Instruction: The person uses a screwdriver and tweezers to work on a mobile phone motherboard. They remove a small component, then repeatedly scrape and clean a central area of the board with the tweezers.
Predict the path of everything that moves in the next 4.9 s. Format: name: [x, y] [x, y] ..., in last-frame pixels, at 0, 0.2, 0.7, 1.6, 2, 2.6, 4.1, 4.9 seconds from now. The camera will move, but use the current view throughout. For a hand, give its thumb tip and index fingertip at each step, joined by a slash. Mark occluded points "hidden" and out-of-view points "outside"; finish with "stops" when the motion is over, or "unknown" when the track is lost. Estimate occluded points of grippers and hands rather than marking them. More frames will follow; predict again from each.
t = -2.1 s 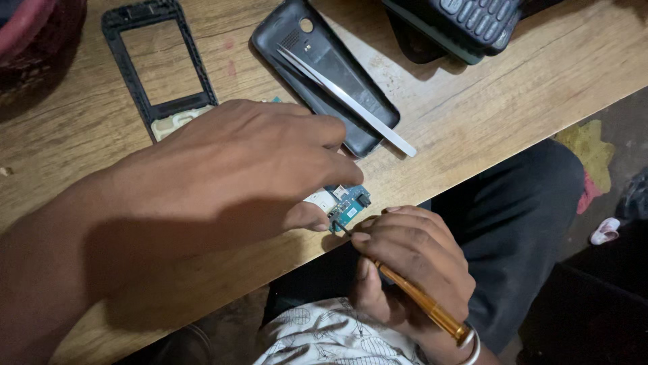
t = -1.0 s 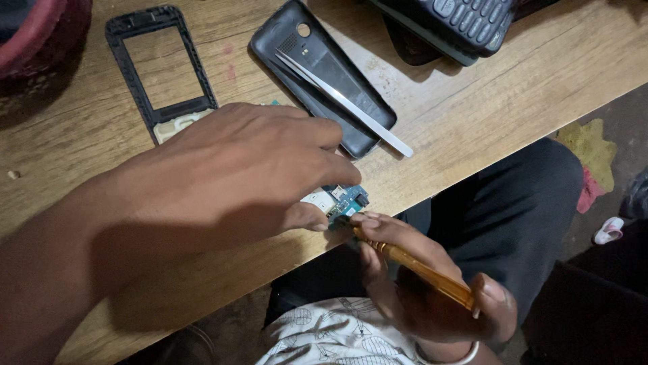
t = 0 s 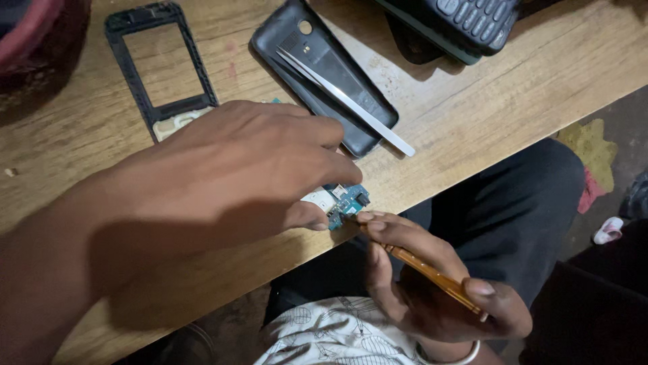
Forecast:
gold precision screwdriver: [419, 266] [419, 268] [422, 266] [414, 267] [414, 268] [414, 281] [471, 144] [453, 136]
silver metal tweezers: [346, 100] [346, 100] [346, 100] [346, 100] [346, 100] [346, 100] [346, 100] [360, 125]
blue phone motherboard: [311, 192] [310, 191] [310, 191] [309, 189] [309, 189] [306, 194] [290, 168] [305, 170]
left hand: [320, 236]/[342, 183] [319, 236]/[344, 183] [313, 234]/[337, 181] [310, 226]/[337, 171] [314, 234]/[333, 186] [316, 237]/[340, 183] [212, 166]/[204, 125] [282, 204]/[298, 128]
right hand: [375, 253]/[441, 249] [375, 259]/[449, 262] [377, 256]/[453, 260] [365, 251]/[444, 252] [370, 257]/[449, 255] [365, 263]/[446, 271] [424, 183]/[449, 171] [409, 174]/[424, 160]

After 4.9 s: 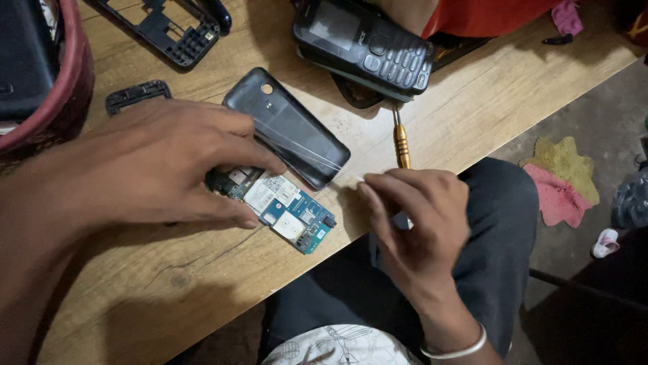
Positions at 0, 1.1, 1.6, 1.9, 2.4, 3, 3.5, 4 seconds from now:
silver metal tweezers: [319, 159] [421, 268] [418, 235] [354, 282] [330, 278] [353, 270] [345, 265] [368, 258]
blue phone motherboard: [275, 203] [295, 205] [290, 209] [308, 208] [310, 206] stops
left hand: [255, 233]/[269, 168] [267, 247]/[252, 182] [217, 222]/[217, 175] [247, 226]/[253, 174] [246, 231]/[260, 183] [244, 230]/[259, 188] [251, 232]/[268, 185] [246, 228]/[261, 186]
right hand: [367, 196]/[376, 183] [385, 230]/[403, 221] [393, 201]/[404, 184] [331, 257]/[336, 243] [302, 253]/[309, 238] [315, 253]/[319, 230] [313, 248]/[322, 229] [317, 241]/[324, 232]

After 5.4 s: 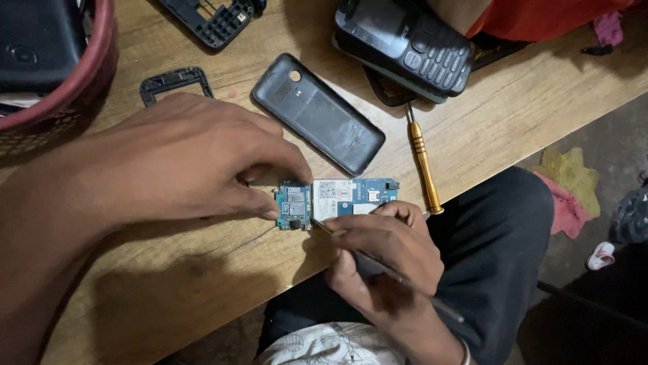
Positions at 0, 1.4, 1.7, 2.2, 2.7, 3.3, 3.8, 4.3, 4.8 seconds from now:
silver metal tweezers: [389, 271] [393, 249] [393, 250] [377, 263] [376, 265] [385, 255] [389, 257] [384, 266] [383, 265]
left hand: [271, 224]/[284, 179] [275, 225]/[291, 178] [266, 223]/[280, 182] [265, 221]/[281, 183] [279, 240]/[291, 179] [285, 245]/[303, 178] [283, 240]/[297, 179] [282, 236]/[295, 178] [285, 245]/[295, 177]
right hand: [330, 243]/[340, 237] [332, 241]/[344, 231] [333, 240]/[345, 229] [328, 259]/[336, 251] [324, 264]/[338, 254] [330, 247]/[350, 237] [332, 253]/[348, 247] [333, 259]/[350, 255] [333, 263]/[350, 263]

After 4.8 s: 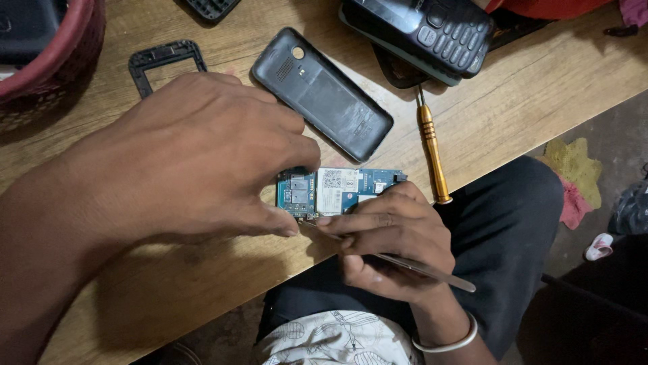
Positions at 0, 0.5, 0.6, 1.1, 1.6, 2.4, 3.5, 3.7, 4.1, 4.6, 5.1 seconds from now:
silver metal tweezers: [389, 257] [394, 254] [394, 253] [407, 242] [398, 242] [429, 247] [393, 254] [401, 248] [396, 249] [392, 250] [404, 244]
left hand: [285, 233]/[297, 161] [288, 228]/[303, 161] [281, 225]/[294, 163] [284, 226]/[296, 163] [284, 224]/[298, 162] [283, 223]/[299, 159] [281, 228]/[304, 162] [281, 233]/[305, 162] [286, 232]/[310, 161] [288, 233]/[315, 160] [282, 232]/[307, 159]
right hand: [336, 254]/[354, 253] [342, 248]/[359, 249] [343, 247]/[359, 250] [355, 231]/[378, 228] [342, 243]/[367, 231] [366, 243]/[392, 239] [342, 247]/[359, 242] [349, 237]/[369, 236] [344, 240]/[363, 240] [341, 237]/[361, 235] [347, 249]/[365, 242]

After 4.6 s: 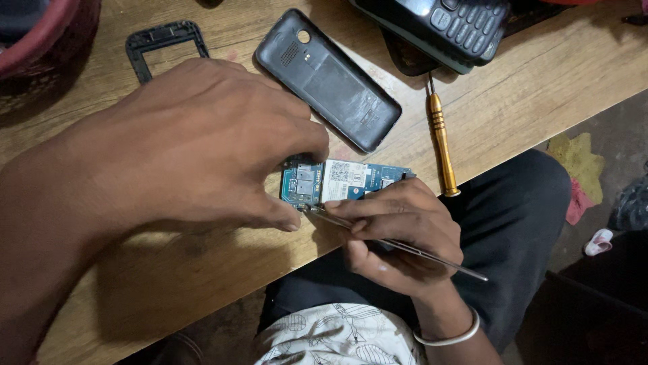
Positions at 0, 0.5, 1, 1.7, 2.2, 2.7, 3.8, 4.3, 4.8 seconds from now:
silver metal tweezers: [396, 244] [409, 238] [400, 244] [407, 237] [411, 242] [419, 251] [449, 258] [453, 268] [442, 265]
blue phone motherboard: [345, 186] [345, 185] [346, 185] [346, 185] [346, 181] [361, 175] stops
left hand: [289, 225]/[318, 150] [283, 225]/[309, 149] [281, 223]/[306, 156] [285, 220]/[320, 148] [284, 228]/[304, 147] [276, 208]/[295, 131] [300, 203]/[320, 145] [348, 229]/[331, 213] [276, 208]/[301, 120]
right hand: [344, 230]/[365, 229] [350, 243]/[369, 236] [346, 246]/[369, 235] [348, 248]/[369, 241] [360, 240]/[386, 224] [366, 247]/[392, 238] [405, 252]/[434, 237] [415, 263]/[438, 258] [400, 238]/[421, 231]

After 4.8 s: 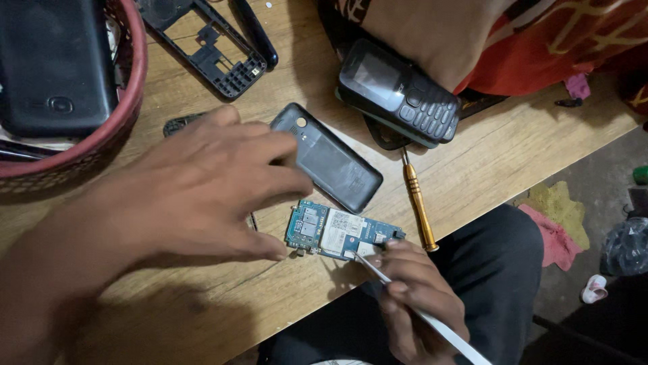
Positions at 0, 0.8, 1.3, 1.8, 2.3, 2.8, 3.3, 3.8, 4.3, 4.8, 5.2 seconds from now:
silver metal tweezers: [423, 314] [460, 323] [528, 337] [501, 292] [467, 274] [469, 266] [479, 271] [459, 299] [463, 294] [460, 268] [465, 268]
blue phone motherboard: [344, 234] [346, 233] [367, 325] [322, 247] [323, 249] [303, 237] [302, 255] [303, 240] [299, 234] stops
left hand: [277, 267]/[298, 192] [306, 128]/[369, 154] [306, 213]/[410, 247] [244, 145]/[368, 156] [211, 155]/[374, 164] [165, 154]/[339, 142] [111, 141]/[347, 138] [157, 148]/[339, 145] [172, 139]/[333, 135] [166, 134]/[336, 128] [173, 137]/[335, 131]
right hand: [386, 291]/[402, 283] [434, 309]/[447, 298] [512, 302]/[538, 270] [436, 276]/[484, 266] [412, 259]/[453, 238] [408, 251]/[452, 230] [418, 258]/[464, 233] [397, 276]/[437, 269] [403, 279]/[432, 264] [419, 273]/[414, 245] [415, 275]/[413, 243]

